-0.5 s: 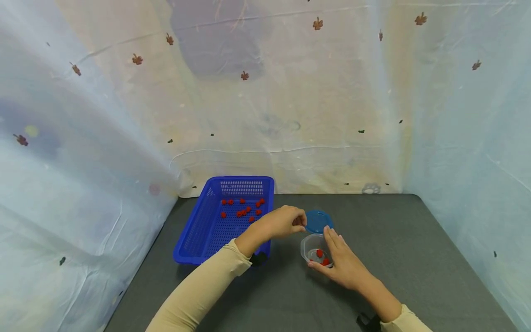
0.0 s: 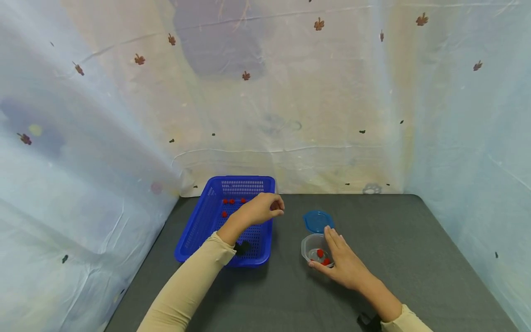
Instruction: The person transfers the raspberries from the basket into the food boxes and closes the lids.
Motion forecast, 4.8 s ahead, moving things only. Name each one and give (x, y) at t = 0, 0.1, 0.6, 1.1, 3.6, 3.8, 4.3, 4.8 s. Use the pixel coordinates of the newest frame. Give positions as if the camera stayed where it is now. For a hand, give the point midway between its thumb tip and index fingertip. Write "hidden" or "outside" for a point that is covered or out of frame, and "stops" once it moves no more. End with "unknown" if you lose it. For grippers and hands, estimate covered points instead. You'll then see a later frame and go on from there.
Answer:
red raspberry: (224, 215) (224, 215) hidden hidden hidden hidden (234, 206) (245, 202)
left hand: (280, 214) (275, 212) (255, 204) (238, 204) (220, 215) (221, 215) (230, 207) (241, 204)

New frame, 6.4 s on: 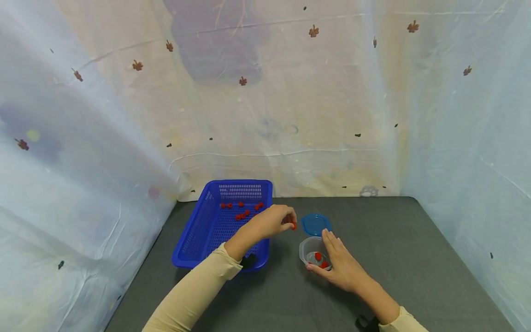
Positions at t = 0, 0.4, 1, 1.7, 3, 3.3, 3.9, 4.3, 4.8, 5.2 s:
red raspberry: (295, 226) (304, 234) (312, 243) (312, 262) stops
left hand: (291, 226) (302, 234) (310, 243) (300, 228) (256, 205) (248, 205) (238, 209) (234, 212) (234, 217) (235, 218)

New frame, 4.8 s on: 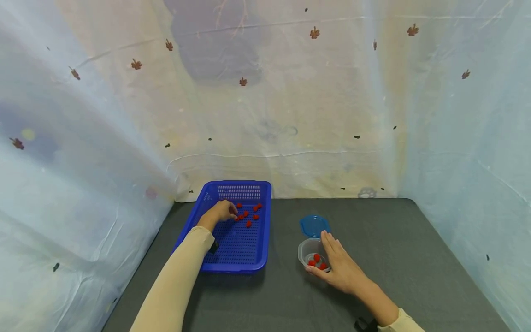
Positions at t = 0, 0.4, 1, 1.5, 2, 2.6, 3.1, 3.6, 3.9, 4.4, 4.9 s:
red raspberry: (236, 219) (236, 219) (236, 219) (236, 217) (238, 212) (246, 205) (260, 207) (271, 211) (279, 214) (293, 223) (306, 232)
left hand: (233, 218) (234, 219) (234, 220) (233, 220) (234, 213) (243, 207) (257, 209) (268, 214) (276, 217) (291, 226) (303, 234)

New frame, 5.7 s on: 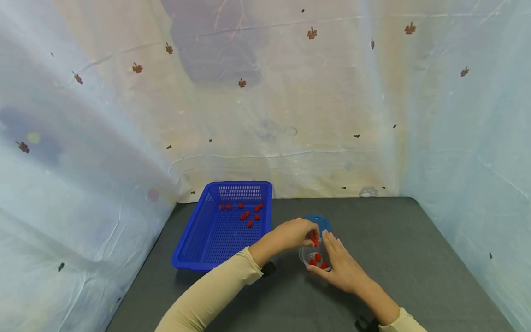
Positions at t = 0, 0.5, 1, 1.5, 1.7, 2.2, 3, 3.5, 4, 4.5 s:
left hand: (312, 245) (307, 233) (290, 218) (269, 209) (263, 208) (254, 209) (249, 216) (247, 221) stops

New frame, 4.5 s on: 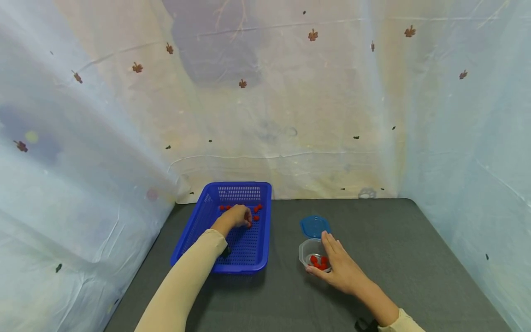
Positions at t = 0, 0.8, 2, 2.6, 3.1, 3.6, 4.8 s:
red raspberry: (250, 224) (250, 220) (260, 208) (276, 215) (291, 223) (304, 237) hidden
left hand: (246, 225) (245, 222) (256, 209) (274, 215) (289, 225) (302, 240) (307, 242)

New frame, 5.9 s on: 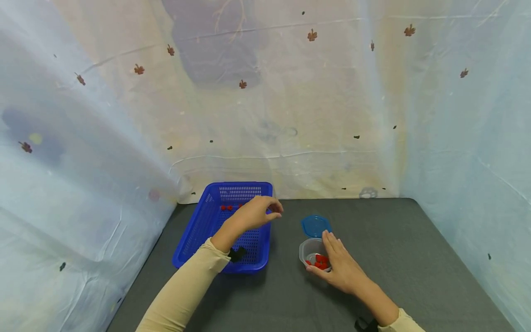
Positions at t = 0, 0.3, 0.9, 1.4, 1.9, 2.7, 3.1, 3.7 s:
left hand: (278, 216) (269, 210) (254, 205) (246, 205) (241, 211) (239, 218) stops

